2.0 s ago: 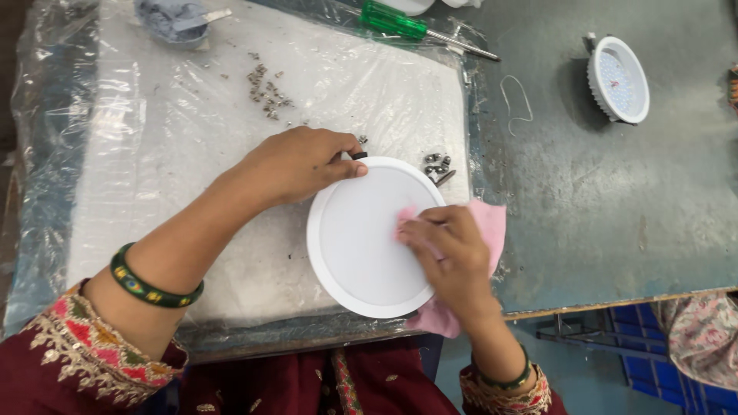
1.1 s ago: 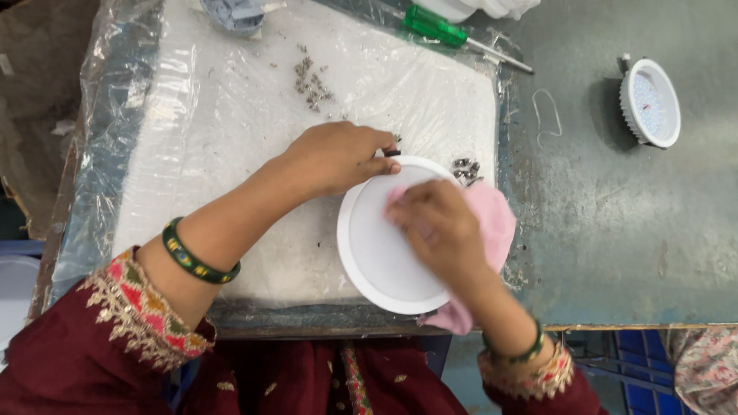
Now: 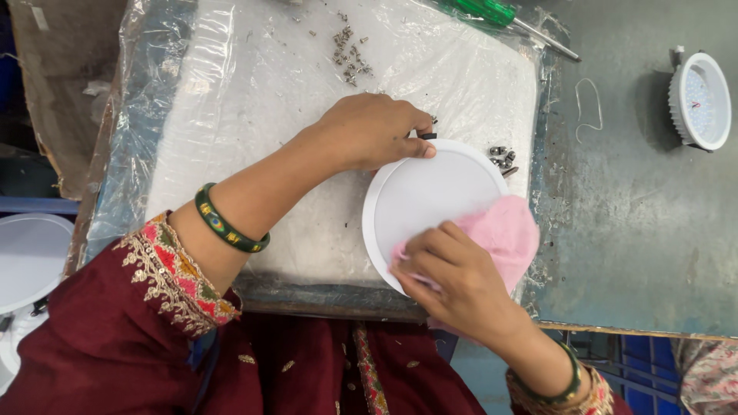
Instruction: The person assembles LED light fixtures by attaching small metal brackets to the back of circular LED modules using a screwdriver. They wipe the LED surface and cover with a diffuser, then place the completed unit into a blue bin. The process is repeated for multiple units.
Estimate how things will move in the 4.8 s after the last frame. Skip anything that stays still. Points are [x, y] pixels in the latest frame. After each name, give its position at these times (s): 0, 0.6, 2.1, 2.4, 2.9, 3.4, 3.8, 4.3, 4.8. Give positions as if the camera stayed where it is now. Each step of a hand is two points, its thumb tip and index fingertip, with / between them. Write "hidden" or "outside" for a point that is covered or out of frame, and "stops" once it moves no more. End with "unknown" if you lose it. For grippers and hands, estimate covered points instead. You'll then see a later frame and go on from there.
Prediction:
large round white LED fixture: [436, 217] [433, 218] [457, 231] [500, 257] [573, 288] [563, 315] [553, 323] [547, 340] [533, 340]
pink cloth: [496, 242] [500, 274] [627, 276] stops
left hand: [430, 152]/[416, 149] [426, 151]/[411, 147] [469, 198]/[476, 147] [521, 246]/[562, 200] [564, 316]/[629, 261] [545, 331]/[603, 290] [522, 329]/[578, 301] [519, 341]/[572, 317] [511, 345]/[562, 317]
right hand: [402, 278]/[409, 273] [465, 207]/[474, 199] [499, 223]/[515, 183] [516, 257]/[516, 226] [561, 333]/[621, 265] [597, 318]/[636, 280] [597, 318]/[614, 277] [589, 338]/[608, 286] [583, 327]/[610, 287]

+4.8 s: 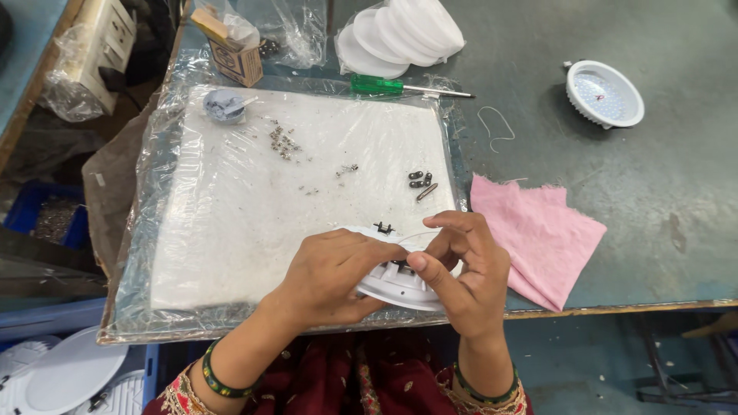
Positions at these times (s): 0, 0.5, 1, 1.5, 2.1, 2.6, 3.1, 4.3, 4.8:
large round white LED fixture: [390, 279] [386, 275] [386, 274] [387, 271] [412, 271] [358, 253] [360, 259] [341, 268] [354, 244]
left hand: [393, 295]/[399, 253] [390, 293]/[398, 250] [392, 290]/[397, 249] [387, 289]/[397, 245] [378, 277]/[434, 227] [391, 272]/[435, 224] [367, 285]/[410, 229] [402, 309]/[419, 258] [358, 275]/[401, 215]
right hand: [414, 254]/[432, 222] [411, 250]/[432, 227] [412, 248]/[433, 226] [407, 249]/[428, 222] [428, 241]/[473, 204] [454, 248]/[498, 219] [490, 222]/[493, 208] [336, 202]/[328, 197] [423, 194]/[425, 195]

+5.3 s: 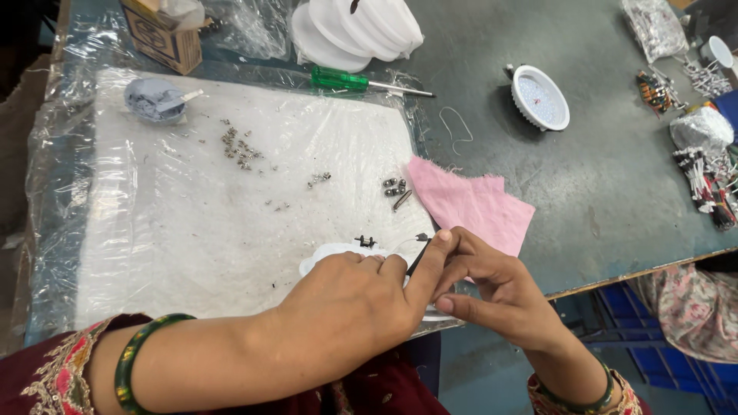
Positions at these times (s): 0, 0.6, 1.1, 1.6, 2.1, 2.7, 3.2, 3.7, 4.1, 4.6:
large round white LED fixture: [375, 274] [350, 266] [319, 262] [354, 270] [390, 278] [410, 275] [432, 290] [430, 292] [425, 279] [422, 273]
left hand: [401, 299]/[438, 232] [404, 298]/[432, 232] [400, 290]/[432, 226] [397, 286]/[430, 217] [395, 287]/[432, 221] [393, 285]/[430, 218] [389, 289]/[440, 224] [384, 291]/[435, 222] [378, 280]/[430, 215] [378, 279]/[427, 211]
right hand: [443, 309]/[441, 301] [432, 315]/[421, 289] [438, 298]/[424, 273] [435, 286]/[423, 255] [427, 291]/[420, 252] [432, 287]/[418, 249] [432, 36]/[456, 4] outside outside/[734, 47] outside

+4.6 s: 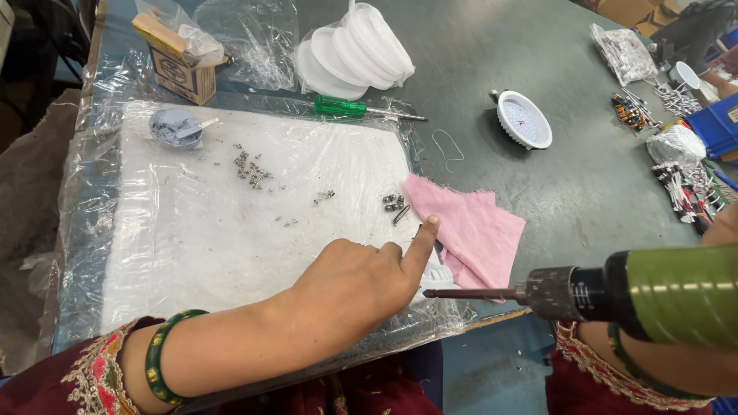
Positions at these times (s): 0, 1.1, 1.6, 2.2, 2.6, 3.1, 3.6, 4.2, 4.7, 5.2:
large round white LED fixture: [424, 277] [408, 273] [408, 273] [408, 277] [415, 258] [452, 204] [397, 248] [410, 251] [409, 262] [406, 271]
olive green electric screwdriver: [666, 295] [594, 285] [584, 289] [585, 248] [634, 88] outside outside outside outside hidden
left hand: [384, 283]/[428, 219] [389, 282]/[429, 221] [391, 284]/[430, 223] [379, 283]/[415, 223] [398, 280]/[394, 238] [412, 214]/[404, 167] [417, 229]/[418, 175] [410, 271]/[420, 222] [415, 292]/[417, 237] [403, 294]/[413, 218]
right hand: outside/[695, 248] [700, 303]/[665, 294] [695, 304]/[663, 306] outside/[735, 248] [588, 125]/[579, 95] [471, 255]/[454, 239] [413, 257]/[427, 225] [411, 270]/[424, 227] [423, 268]/[434, 252] [426, 241]/[434, 255]

